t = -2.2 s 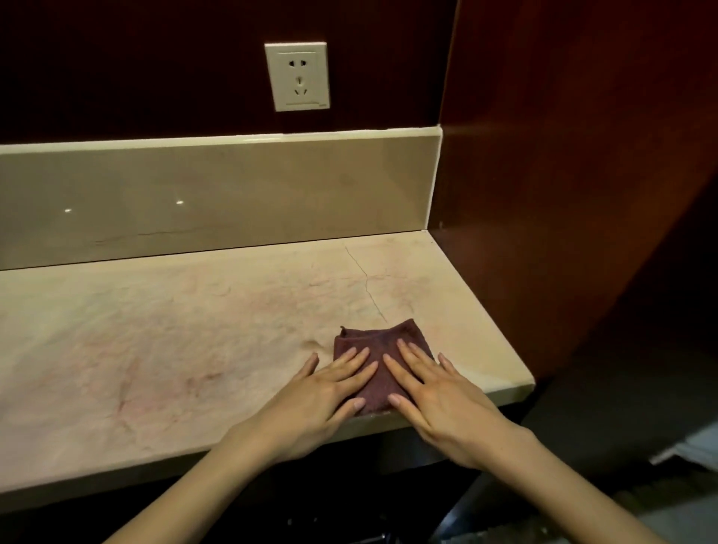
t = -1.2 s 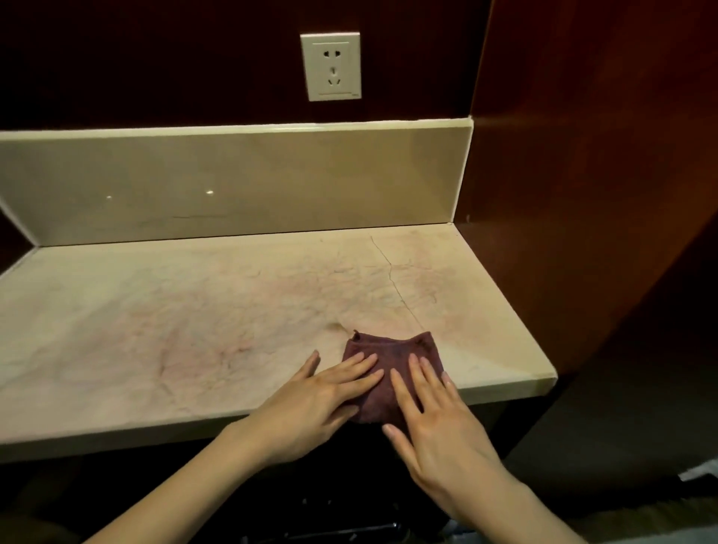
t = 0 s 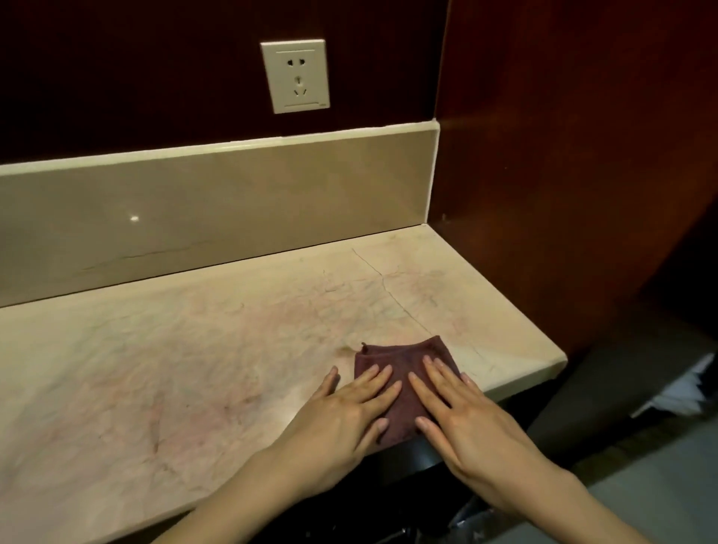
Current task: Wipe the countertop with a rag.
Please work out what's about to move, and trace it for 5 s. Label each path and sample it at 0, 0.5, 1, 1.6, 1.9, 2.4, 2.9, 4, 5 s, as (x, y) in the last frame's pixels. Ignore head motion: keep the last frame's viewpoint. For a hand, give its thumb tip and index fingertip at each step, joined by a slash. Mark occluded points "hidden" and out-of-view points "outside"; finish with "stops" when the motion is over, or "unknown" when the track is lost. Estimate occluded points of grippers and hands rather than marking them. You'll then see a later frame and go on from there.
purple rag: (404, 384) (504, 351) (483, 316) (424, 252) (413, 239) (406, 235) (345, 249) (118, 297) outside
left hand: (394, 413)/(407, 369) (488, 378)/(502, 345) (474, 335)/(485, 310) (416, 265)/(424, 249) (407, 251)/(412, 235) (401, 247)/(403, 231) (338, 260)/(341, 242) (101, 313)/(114, 286) outside
right hand: (416, 400)/(419, 402) (542, 376)/(518, 327) (488, 318)/(496, 292) (431, 253)/(438, 241) (422, 236)/(428, 229) (409, 234)/(414, 224) (347, 250)/(351, 235) (115, 304)/(128, 278) outside

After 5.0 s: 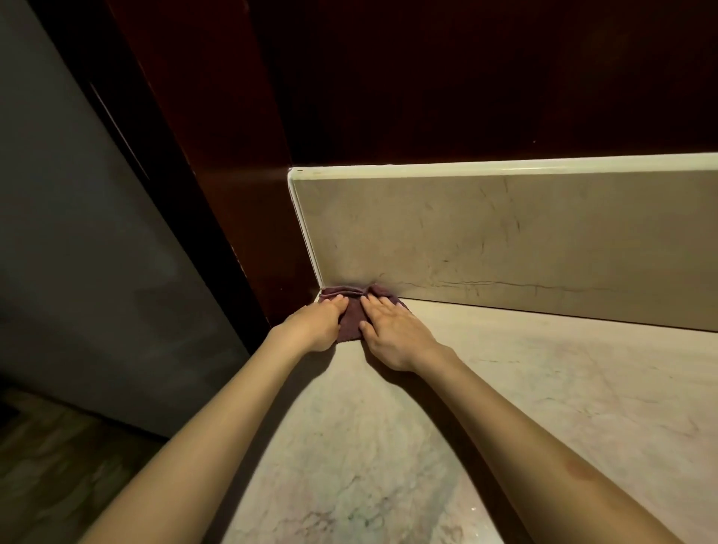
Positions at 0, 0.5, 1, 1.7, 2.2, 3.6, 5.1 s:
purple rag: (355, 312) (329, 315) (320, 329) (288, 403) (255, 515) (327, 439) outside
left hand: (342, 321)/(349, 291) (329, 337)/(324, 307) (323, 367)/(321, 326) (302, 469)/(288, 402) outside/(257, 533) (341, 524)/(328, 426) outside
right hand: (359, 319)/(362, 292) (332, 309)/(323, 291) (322, 324)/(310, 307) (289, 399)/(272, 370) (265, 506)/(240, 452) (341, 445)/(321, 397) outside/(423, 499)

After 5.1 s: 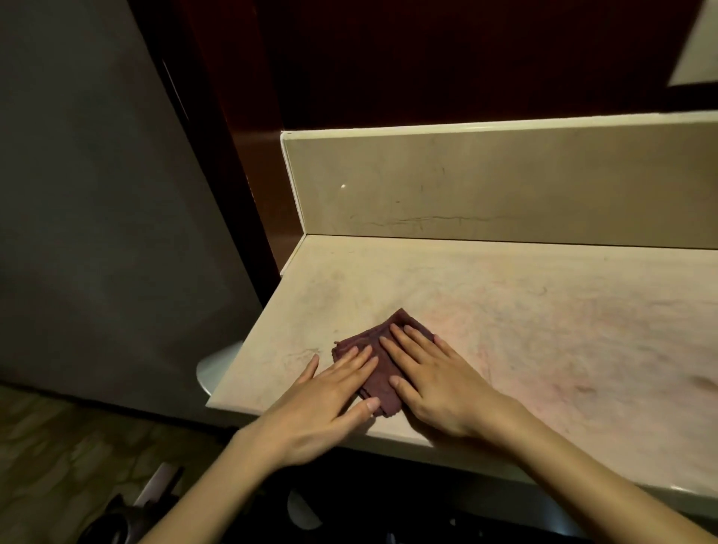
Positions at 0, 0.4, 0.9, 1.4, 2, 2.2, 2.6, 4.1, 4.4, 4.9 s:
purple rag: (380, 359) (406, 401) (423, 314) (437, 262) (465, 279) (484, 312) (533, 397) (551, 261) (565, 273) (680, 369)
left hand: (379, 397)/(384, 350) (412, 455)/(411, 387) (419, 335)/(422, 305) (428, 267)/(434, 254) (456, 290)/(462, 272) (475, 333)/(483, 306) (524, 432)/(530, 387) (544, 269)/(549, 256) (558, 286)/(562, 266) (675, 399)/(672, 356)
right hand: (388, 371)/(378, 326) (417, 424)/(398, 363) (427, 325)/(423, 290) (440, 267)/(438, 245) (467, 286)/(464, 259) (488, 323)/(484, 289) (539, 417)/(527, 361) (553, 269)/(551, 245) (572, 281)/(565, 255) (695, 388)/(669, 336)

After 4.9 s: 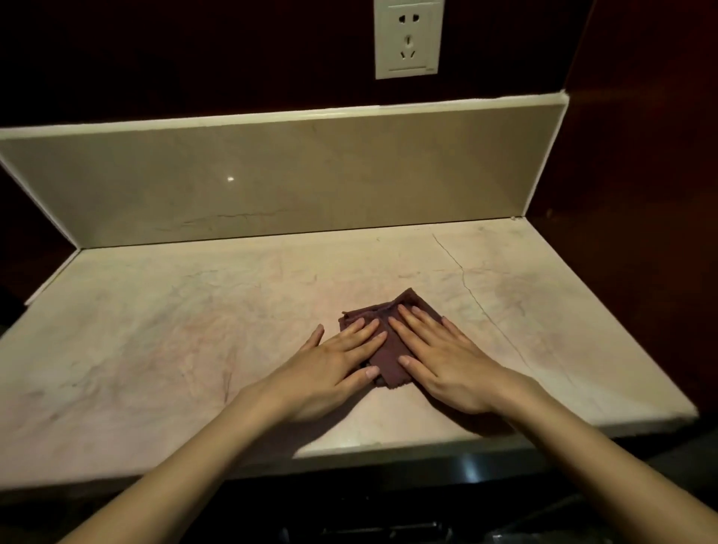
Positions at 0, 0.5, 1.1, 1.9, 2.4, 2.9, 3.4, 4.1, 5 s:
purple rag: (389, 338) (437, 396) (446, 293) (463, 233) (509, 269) (557, 340) (588, 399) (594, 403) (415, 375)
left hand: (377, 367)/(388, 327) (424, 431)/(433, 381) (432, 304)/(442, 281) (456, 242)/(459, 226) (498, 281)/(504, 258) (551, 364)/(552, 327) (581, 430)/(578, 379) (553, 371)/(534, 350) (384, 353)/(370, 365)
right hand: (397, 353)/(387, 309) (456, 424)/(438, 364) (456, 307)/(451, 273) (466, 239)/(467, 219) (514, 277)/(514, 251) (565, 351)/(562, 311) (597, 417)/(591, 361) (600, 368)/(598, 338) (435, 352)/(442, 364)

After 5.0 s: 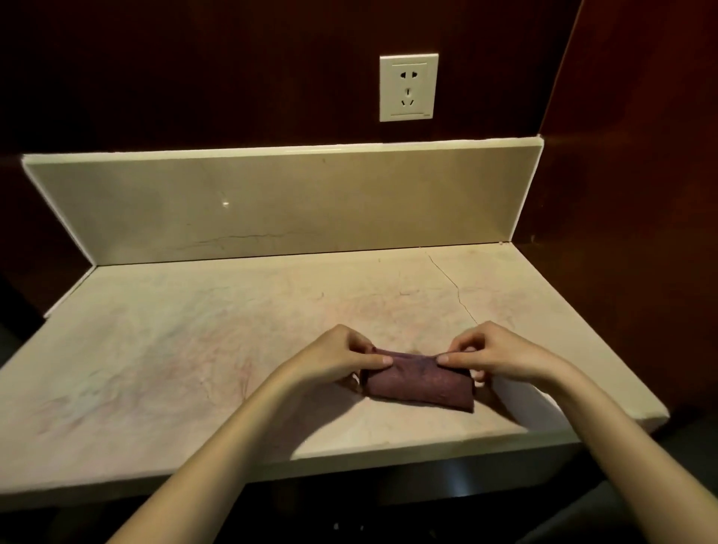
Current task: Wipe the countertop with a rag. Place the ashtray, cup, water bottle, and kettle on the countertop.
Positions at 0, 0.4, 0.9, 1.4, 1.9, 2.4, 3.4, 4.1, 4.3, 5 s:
purple rag: (418, 380) (421, 392) (322, 396) outside outside outside outside outside outside outside
left hand: (391, 360)/(377, 372) (408, 372)/(402, 370) (312, 362)/(314, 362) outside outside outside outside outside outside outside
right hand: (437, 359)/(443, 370) (442, 378)/(450, 386) (363, 345)/(351, 352) outside outside outside outside outside outside outside

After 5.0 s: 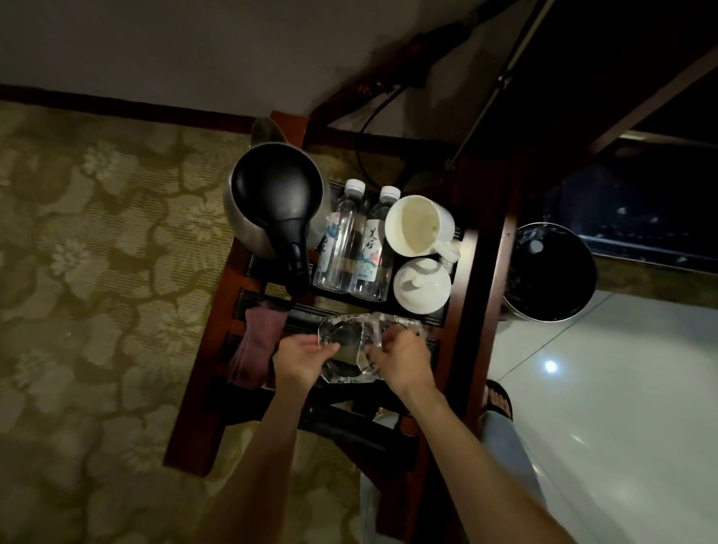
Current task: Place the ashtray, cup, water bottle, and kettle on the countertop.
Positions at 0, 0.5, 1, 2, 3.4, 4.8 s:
square glass ashtray: (349, 348) (379, 322) hidden hidden hidden hidden
square glass ashtray: (404, 332) (404, 332) (404, 332) hidden hidden (395, 347)
left hand: (339, 346)/(327, 344) (354, 324)/(336, 318) unknown
right hand: (367, 343)/(375, 350) (404, 309)/(422, 323) unknown

